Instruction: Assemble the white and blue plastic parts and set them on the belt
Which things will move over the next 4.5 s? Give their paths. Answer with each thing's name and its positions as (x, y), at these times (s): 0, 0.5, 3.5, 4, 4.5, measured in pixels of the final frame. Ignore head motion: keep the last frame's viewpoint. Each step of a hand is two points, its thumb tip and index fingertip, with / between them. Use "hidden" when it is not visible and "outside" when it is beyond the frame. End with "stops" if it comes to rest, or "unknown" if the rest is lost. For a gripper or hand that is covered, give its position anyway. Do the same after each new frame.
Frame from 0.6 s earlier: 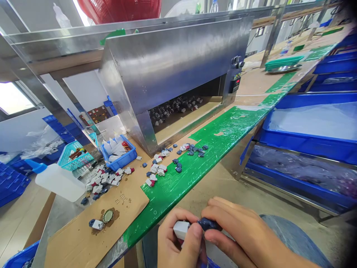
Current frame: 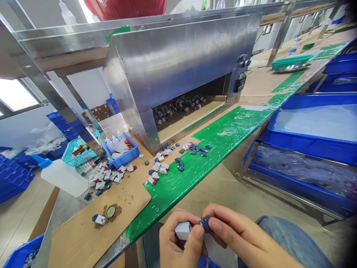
dark blue plastic part: (206, 223) (256, 183) (217, 254) (219, 257) hidden
white plastic parts: (183, 231) (169, 232) hidden hidden hidden
left hand: (201, 222)/(200, 224) (162, 208)/(178, 206) unknown
right hand: (204, 220)/(207, 241) (257, 182)/(239, 191) (224, 264)/(216, 262) (221, 261)/(216, 264) outside/(203, 220)

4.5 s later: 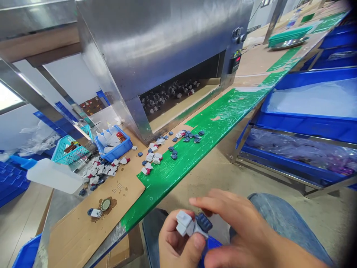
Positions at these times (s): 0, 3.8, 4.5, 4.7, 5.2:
right hand: outside/(191, 206) (211, 116)/(211, 105) (191, 129)/(189, 122) (184, 134)/(179, 132) (161, 159)/(155, 143)

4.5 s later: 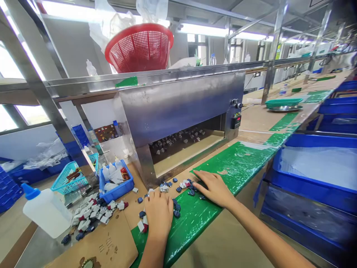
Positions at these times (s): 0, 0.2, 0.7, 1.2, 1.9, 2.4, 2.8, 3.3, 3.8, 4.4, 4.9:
left hand: (168, 194)/(167, 198) (168, 190)/(169, 192) (143, 183)/(148, 181) (132, 188)/(136, 186) (134, 187)/(139, 186) (177, 201)/(177, 197) (177, 203)/(175, 197) (183, 207)/(176, 197) (175, 200)/(174, 197) (173, 196)/(174, 193) (173, 197)/(175, 189)
right hand: (194, 182)/(192, 172) (187, 186)/(182, 182) (159, 213)/(155, 190) (162, 209)/(160, 197) (176, 187)/(171, 186) (179, 184)/(176, 186) (180, 185)/(176, 187) (180, 184)/(176, 187) (179, 184)/(175, 188) (174, 189)/(171, 191) (173, 192)/(171, 189)

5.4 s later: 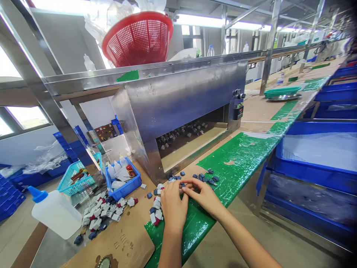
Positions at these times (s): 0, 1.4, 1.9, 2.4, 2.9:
right hand: (183, 187)/(180, 182) (187, 188)/(183, 188) (187, 190)/(184, 188) (189, 191)/(182, 186) (186, 186)/(181, 182)

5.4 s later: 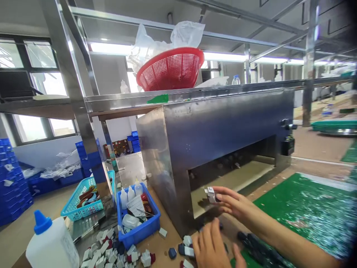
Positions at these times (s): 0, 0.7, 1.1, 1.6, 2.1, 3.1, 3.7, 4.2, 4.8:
handful of white and blue plastic parts: (211, 195) (231, 248) (231, 250) (233, 254) (227, 249) (222, 244) (225, 246) stops
left hand: (222, 243)/(217, 218) (229, 255)/(222, 229) (227, 257)/(224, 239) (238, 262)/(227, 239) (226, 253)/(218, 228) (226, 249)/(205, 221) (222, 248)/(217, 225) (225, 249)/(220, 228) (225, 248)/(220, 230)
right hand: (217, 193)/(211, 187) (249, 245)/(229, 238) (247, 243)/(226, 233) (247, 243)/(227, 234) (241, 248)/(227, 237) (241, 254)/(228, 237) (243, 259)/(228, 246) stops

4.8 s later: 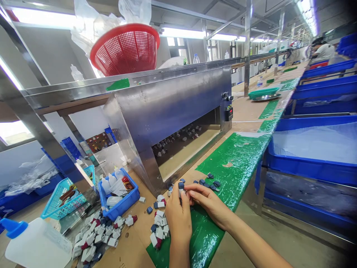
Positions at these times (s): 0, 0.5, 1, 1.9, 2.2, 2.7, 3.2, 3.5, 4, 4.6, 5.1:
left hand: (181, 191)/(180, 181) (186, 193)/(185, 181) (186, 194)/(189, 183) (186, 194)/(187, 183) (185, 193)/(184, 180) (186, 196)/(181, 180) (183, 195)/(179, 183) (188, 193)/(180, 185) (190, 192)/(181, 182) (184, 191)/(184, 184) (183, 187)/(180, 183)
right hand: (188, 191)/(184, 188) (190, 186)/(184, 180) (189, 185)/(183, 183) (189, 186)/(185, 184) (191, 187)/(187, 185) (191, 187)/(187, 184) (191, 184)/(185, 179) (192, 186)/(186, 179) (189, 195)/(184, 176) (188, 193)/(182, 183) (190, 191)/(186, 178)

